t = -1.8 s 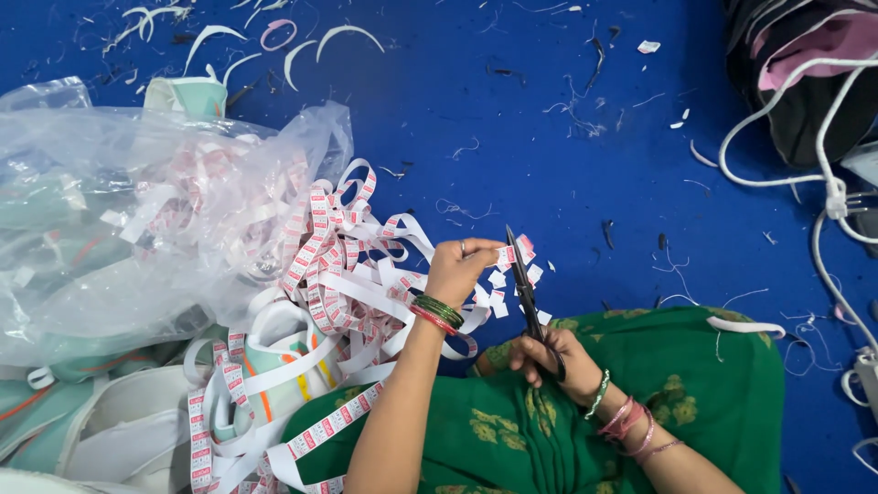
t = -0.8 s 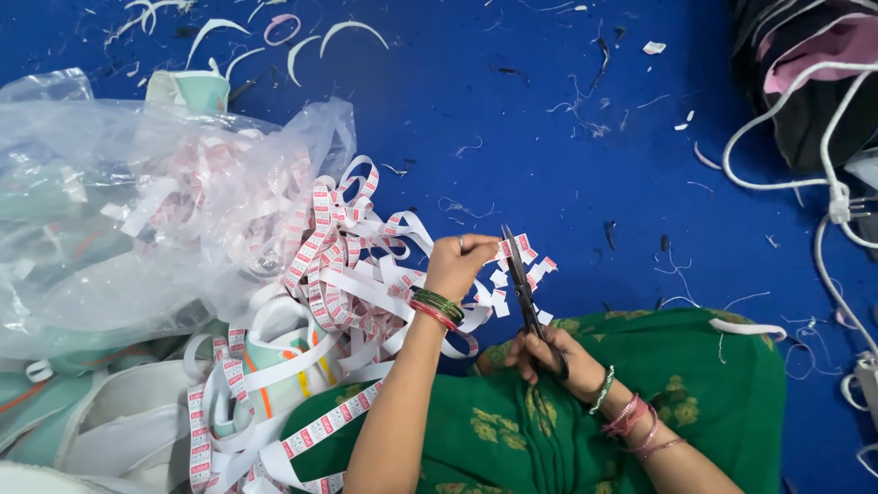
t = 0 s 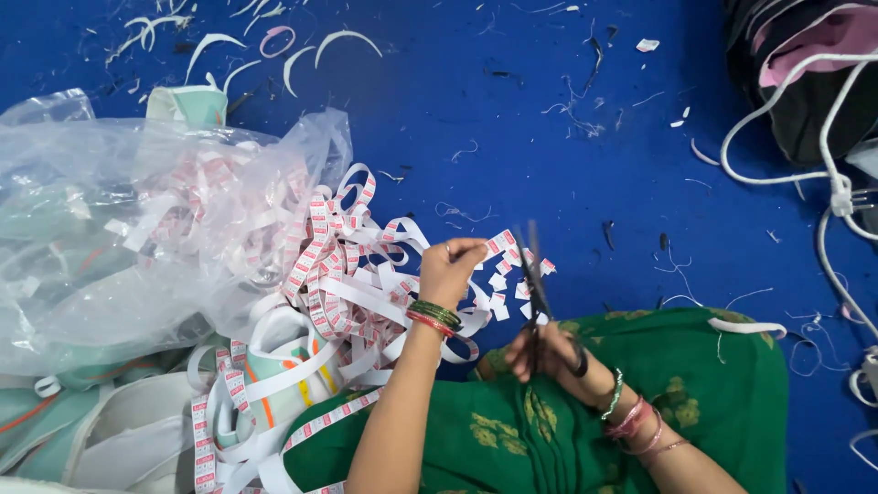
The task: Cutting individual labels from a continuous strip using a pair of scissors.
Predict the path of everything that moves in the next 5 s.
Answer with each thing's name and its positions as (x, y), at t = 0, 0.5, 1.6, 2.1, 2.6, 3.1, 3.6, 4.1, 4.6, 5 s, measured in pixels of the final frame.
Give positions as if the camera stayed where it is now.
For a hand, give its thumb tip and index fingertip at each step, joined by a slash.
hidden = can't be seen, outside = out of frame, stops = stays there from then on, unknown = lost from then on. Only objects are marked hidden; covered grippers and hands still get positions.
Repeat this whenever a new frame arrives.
black scissors: (538, 296) (526, 299) (521, 303) (580, 281) (523, 306) (551, 298) (532, 306) (523, 308) (549, 298) (521, 310)
white label strip with red print: (494, 246) (499, 256) (501, 253) (537, 311) (497, 252) (515, 297) (499, 251) (501, 266) (494, 250) (500, 265)
left hand: (485, 249)/(487, 244) (495, 259)/(498, 253) (494, 250)/(498, 245) (532, 308)/(532, 304) (490, 252)/(493, 248) (512, 290)/(513, 286) (489, 254)/(491, 250) (498, 268)/(499, 265) (484, 254)/(487, 249) (496, 264)/(499, 261)
right hand: (552, 321)/(517, 349) (527, 342)/(520, 357) (526, 347)/(511, 364) (549, 314)/(541, 324) (531, 342)/(513, 358) (537, 335)/(529, 349) (543, 335)/(515, 358) (522, 351)/(518, 368) (553, 325)/(524, 347) (526, 352)/(511, 369)

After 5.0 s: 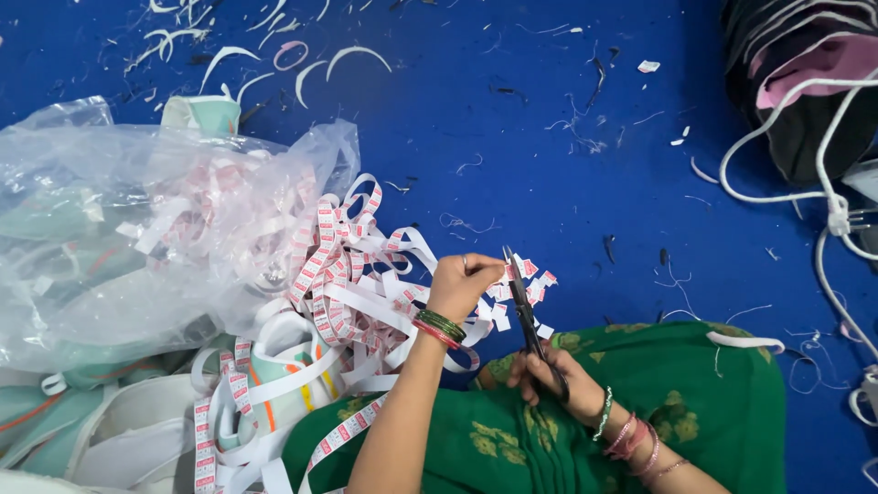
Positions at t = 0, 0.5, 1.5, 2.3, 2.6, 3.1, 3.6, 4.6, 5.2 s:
black scissors: (525, 316) (526, 313) (524, 311) (537, 305) (523, 308) (570, 293) (529, 312) (535, 311) (525, 314)
white label strip with red print: (505, 270) (507, 274) (501, 267) (496, 254) (502, 265) (535, 325) (500, 260) (497, 258) (497, 270)
left hand: (500, 269)/(504, 267) (503, 271)/(505, 268) (495, 266)/(499, 262) (487, 256)/(490, 253) (496, 264)/(499, 261) (527, 313)/(527, 309) (491, 259)/(494, 256) (491, 262)/(491, 261) (490, 270)/(495, 271)
right hand: (530, 357)/(515, 374) (527, 357)/(520, 375) (529, 352)/(516, 372) (546, 332)/(520, 354) (527, 351)/(514, 368) (552, 327)/(540, 337) (541, 344)/(519, 367) (546, 341)/(521, 361) (528, 359)/(523, 370)

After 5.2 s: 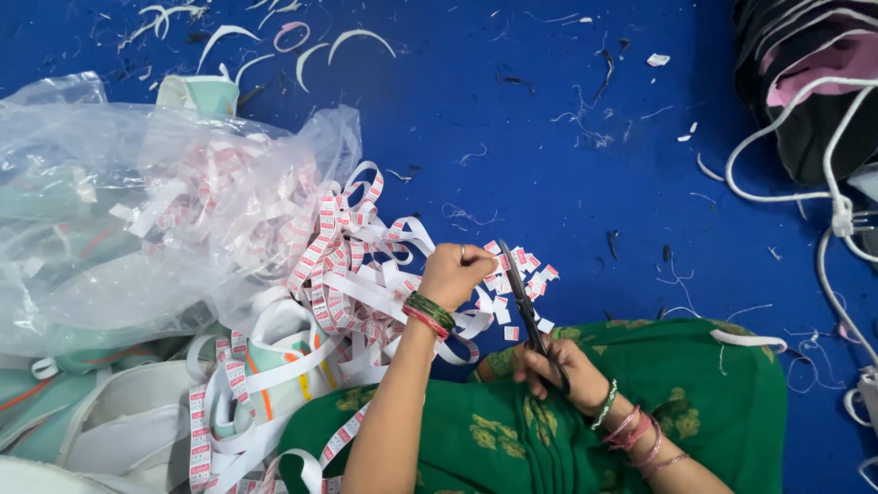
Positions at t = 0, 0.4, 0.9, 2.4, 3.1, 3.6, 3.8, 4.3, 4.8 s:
black scissors: (525, 307) (608, 280) (524, 307) (526, 302) (558, 301) (523, 305) (525, 304) (561, 300) (525, 306)
white label strip with red print: (499, 262) (543, 302) (501, 254) stops
left hand: (493, 262)/(497, 264) (532, 301)/(533, 302) (493, 256)/(494, 253) stops
right hand: (527, 353)/(522, 363) (570, 308)/(561, 315) (531, 347)/(515, 360) (528, 348)/(515, 368) (558, 320)/(531, 341) (526, 352)/(513, 371) (526, 350)/(519, 369) (562, 319)/(535, 337) (530, 351)/(513, 370)

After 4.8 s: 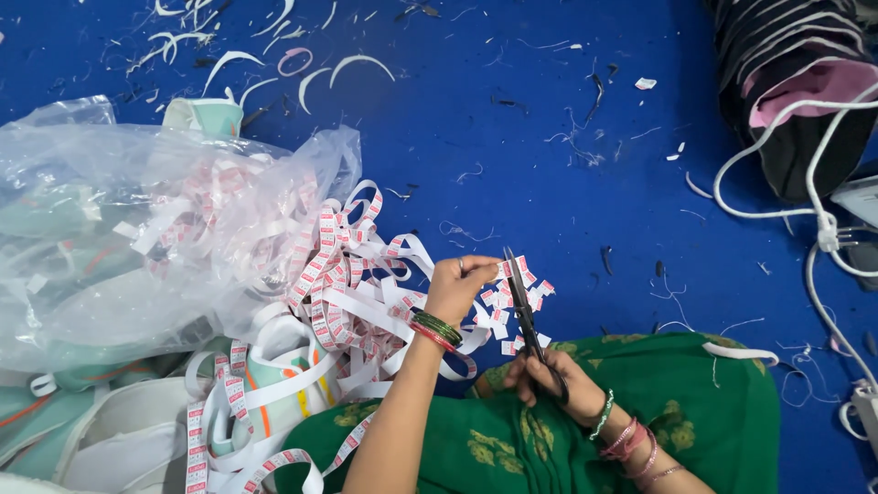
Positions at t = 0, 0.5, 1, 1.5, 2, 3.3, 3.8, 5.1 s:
black scissors: (524, 316) (580, 297) (522, 317) (532, 310) (542, 307) (548, 299) (519, 311) (510, 322)
white label strip with red print: (502, 269) (540, 324) (498, 267) (503, 285) (498, 260) (457, 240) (494, 273) (495, 261)
left hand: (494, 267)/(500, 263) (532, 324)/(533, 318) (491, 268)/(493, 263) (504, 287)/(506, 282) (487, 265)/(491, 259) (452, 251)/(456, 243) (486, 271)/(490, 267) (485, 259)/(490, 254)
right hand: (530, 360)/(514, 379) (550, 331)/(542, 340) (533, 353)/(512, 372) (528, 350)/(521, 366) (553, 335)/(523, 360) (547, 326)/(527, 348) (524, 349)/(506, 368) (519, 359)/(493, 383)

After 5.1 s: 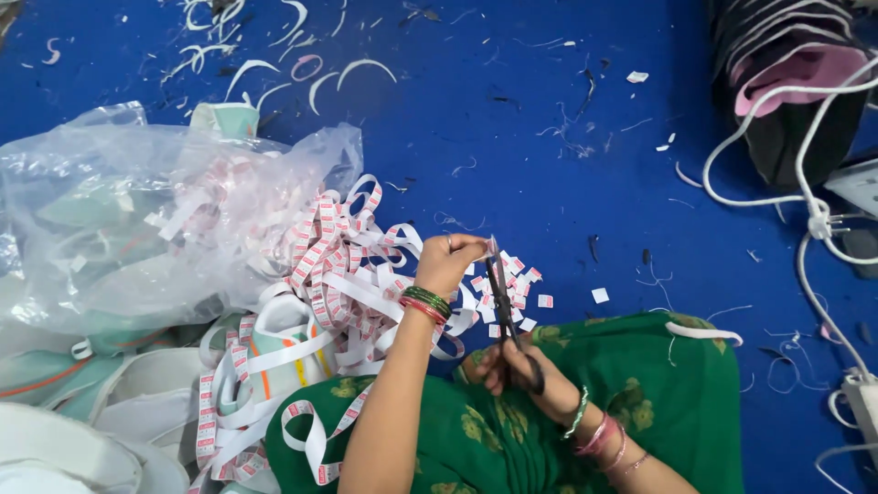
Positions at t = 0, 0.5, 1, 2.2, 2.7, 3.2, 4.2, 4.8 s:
black scissors: (503, 305) (509, 306) (511, 303) (517, 307) (530, 304) (531, 305) (544, 307) (515, 314)
white label strip with red print: (490, 248) (497, 250) (497, 261) (498, 263) (498, 265) (491, 255) (491, 264) (496, 268)
left hand: (481, 246)/(486, 242) (488, 248)/(491, 246) (489, 259)/(492, 258) (486, 260)/(496, 255) (498, 269)/(505, 267) (484, 260)/(486, 258) (488, 269)/(492, 265) (490, 267)/(495, 263)
right hand: (510, 338)/(487, 362) (510, 341)/(492, 357) (505, 345)/(495, 365) (522, 341)/(498, 360) (522, 339)/(514, 357) (543, 330)/(510, 353) (551, 322)/(519, 345) (513, 356)/(502, 374)

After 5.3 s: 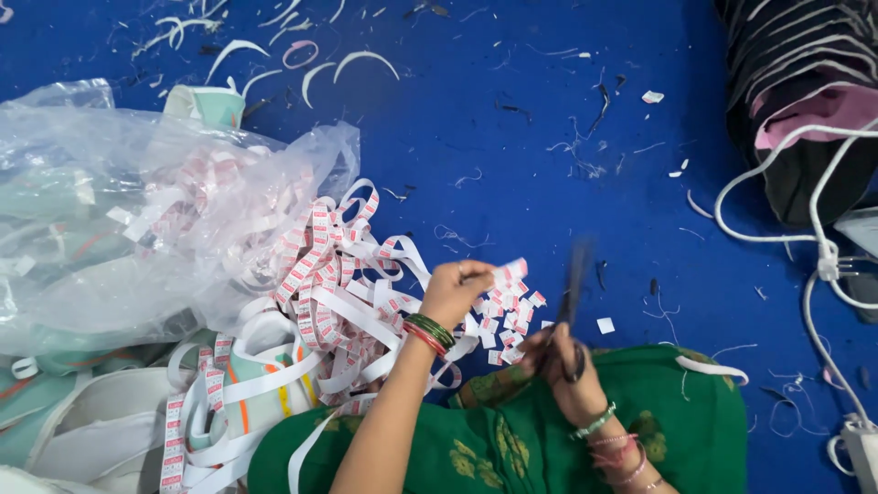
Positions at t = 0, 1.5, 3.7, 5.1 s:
black scissors: (567, 313) (513, 320) hidden (519, 317)
white label strip with red print: (499, 274) (494, 271) (483, 247) (492, 261)
left hand: (497, 284)/(501, 278) (485, 268)/(491, 265) (474, 251)/(477, 245) (481, 258)/(485, 256)
right hand: (562, 328)/(530, 345) (514, 356)/(495, 377) unknown

